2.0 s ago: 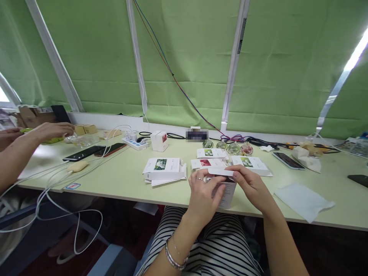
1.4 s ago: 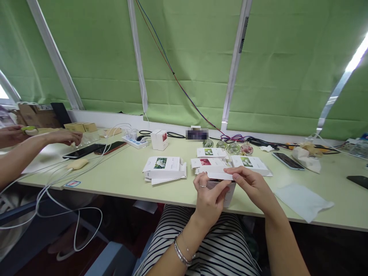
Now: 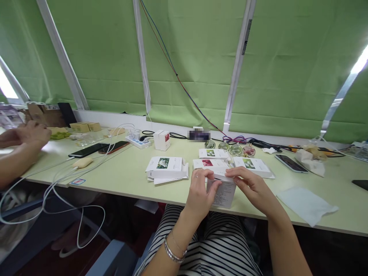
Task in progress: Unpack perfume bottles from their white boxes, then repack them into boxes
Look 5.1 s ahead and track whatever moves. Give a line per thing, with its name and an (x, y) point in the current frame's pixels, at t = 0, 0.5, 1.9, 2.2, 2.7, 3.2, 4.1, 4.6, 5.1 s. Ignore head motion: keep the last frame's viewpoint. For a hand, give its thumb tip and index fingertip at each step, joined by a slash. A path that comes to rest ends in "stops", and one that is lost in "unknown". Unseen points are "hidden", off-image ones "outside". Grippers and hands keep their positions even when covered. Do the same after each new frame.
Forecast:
white perfume box with dark picture and printed back: (222, 190) (222, 190) (224, 190) (224, 190) (223, 190) (219, 192) (164, 141) (165, 140) (168, 142)
left hand: (217, 181)/(213, 175) (212, 181)/(221, 181) (216, 185)/(221, 180) (213, 185)/(221, 183) (214, 185)/(220, 182) (228, 203)/(214, 176) (178, 139)/(174, 136) (173, 137)/(169, 132) (197, 137)/(195, 132)
right hand: (235, 178)/(224, 176) (235, 176)/(225, 177) (234, 176)/(224, 176) (235, 176)/(224, 175) (234, 178)/(223, 178) (231, 191)/(225, 180) (229, 193)/(220, 198) stops

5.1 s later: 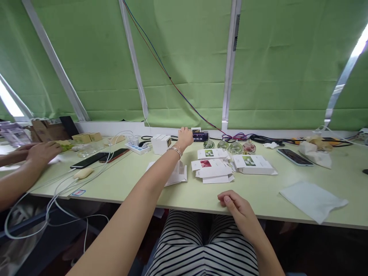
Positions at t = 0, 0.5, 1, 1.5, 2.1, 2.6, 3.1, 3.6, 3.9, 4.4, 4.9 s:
white perfume box with green flower picture: (173, 171) (163, 170) (194, 197) (209, 200) (205, 200) stops
left hand: (195, 138)/(192, 134) (162, 187)/(172, 160) (185, 214)/(199, 179) (198, 218)/(192, 179) (200, 221)/(200, 188) (198, 219)/(201, 195) stops
right hand: (224, 196)/(218, 201) (224, 195)/(219, 200) (229, 194)/(225, 187) (228, 213)/(228, 187) (225, 214)/(222, 190) (226, 213)/(223, 192) (231, 219)/(226, 190) (223, 216)/(220, 188) (225, 215)/(220, 188) (230, 203)/(226, 186) (228, 205)/(223, 186)

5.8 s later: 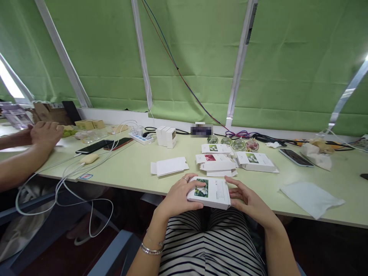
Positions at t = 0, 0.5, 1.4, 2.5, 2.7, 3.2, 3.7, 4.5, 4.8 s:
white perfume box with green flower picture: (209, 192) (209, 192) (209, 191) (208, 191) (208, 191) (246, 179) (257, 178) stops
plain white inner box: (171, 166) (171, 166) (171, 166) (171, 166) (171, 166) (171, 166) (171, 166) (189, 192) (201, 195)
left hand: (201, 208)/(205, 186) (202, 208)/(205, 186) (201, 209)/(204, 186) (202, 208)/(204, 184) (203, 208)/(204, 185) (196, 198)/(189, 166) (190, 182)/(190, 167) (187, 211)/(186, 181) (202, 216)/(199, 182)
right hand: (230, 199)/(226, 179) (227, 204)/(227, 180) (228, 203)/(225, 181) (228, 198)/(225, 180) (228, 200)/(224, 180) (235, 204)/(235, 173) (248, 190)/(256, 172) (220, 208)/(220, 185) (209, 211)/(208, 178)

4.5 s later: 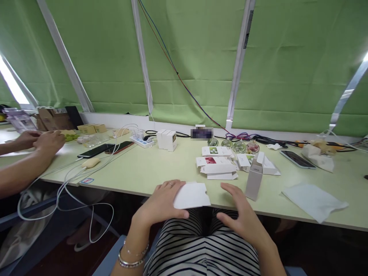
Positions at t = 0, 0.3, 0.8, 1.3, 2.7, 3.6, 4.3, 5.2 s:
plain white inner box: (190, 195) (202, 199) (204, 196) (204, 191) (205, 196) (197, 200) (202, 194) (202, 198)
left hand: (188, 215)/(187, 184) (203, 219)/(200, 185) (205, 215)/(203, 179) (195, 203)/(189, 172) (189, 197)/(191, 176) (176, 179)/(180, 175) (199, 211)/(198, 180) (202, 215)/(203, 185)
right hand: (221, 211)/(221, 188) (210, 215)/(209, 181) (211, 206)/(210, 179) (212, 201)/(213, 178) (214, 207)/(211, 183) (210, 202)/(209, 187) (215, 205)/(214, 182) (213, 215)/(212, 182)

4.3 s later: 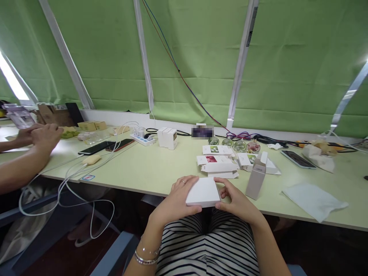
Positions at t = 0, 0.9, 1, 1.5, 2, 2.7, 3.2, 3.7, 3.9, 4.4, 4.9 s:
plain white inner box: (203, 192) (203, 196) (203, 196) (207, 183) (206, 180) (203, 180) (204, 183) (205, 176) stops
left hand: (200, 209)/(199, 178) (203, 213)/(204, 184) (203, 213)/(205, 184) (194, 209)/(183, 168) (207, 196)/(208, 175) (210, 197)/(196, 165) (204, 205)/(209, 170) (204, 194)/(201, 161) (204, 198)/(205, 164) (206, 201)/(206, 172) (206, 203)/(204, 174)
right hand: (216, 203)/(215, 180) (214, 213)/(213, 180) (214, 213)/(212, 180) (219, 204)/(216, 174) (211, 199)/(212, 175) (208, 202)/(212, 194) (204, 202)/(206, 167) (204, 189)/(209, 163) (204, 192)/(208, 164) (204, 194)/(205, 168) (207, 196)/(206, 176)

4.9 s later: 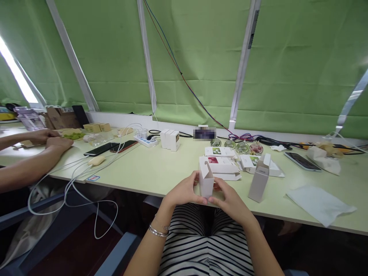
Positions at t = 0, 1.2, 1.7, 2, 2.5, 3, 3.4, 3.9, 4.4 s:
white perfume box with green flower picture: (259, 182) (231, 192) (232, 198) (232, 197) (232, 198) (232, 198) (234, 194) (234, 194) (232, 197)
plain white inner box: (206, 180) (211, 161) (233, 159) (236, 159) (241, 159) (246, 158) (223, 152) (236, 150) (240, 159)
left hand: (209, 205)/(206, 176) (222, 185)/(221, 161) (238, 185)/(233, 158) (241, 183)/(233, 156) (247, 186)/(236, 156) (252, 184)/(240, 155) (233, 170)/(223, 145) (240, 178)/(228, 144) (243, 184)/(236, 157)
right hand: (210, 198)/(208, 178) (228, 202)/(229, 168) (228, 202)/(224, 172) (227, 202)/(224, 173) (227, 201)/(224, 174) (227, 201)/(224, 173) (227, 200)/(226, 171) stops

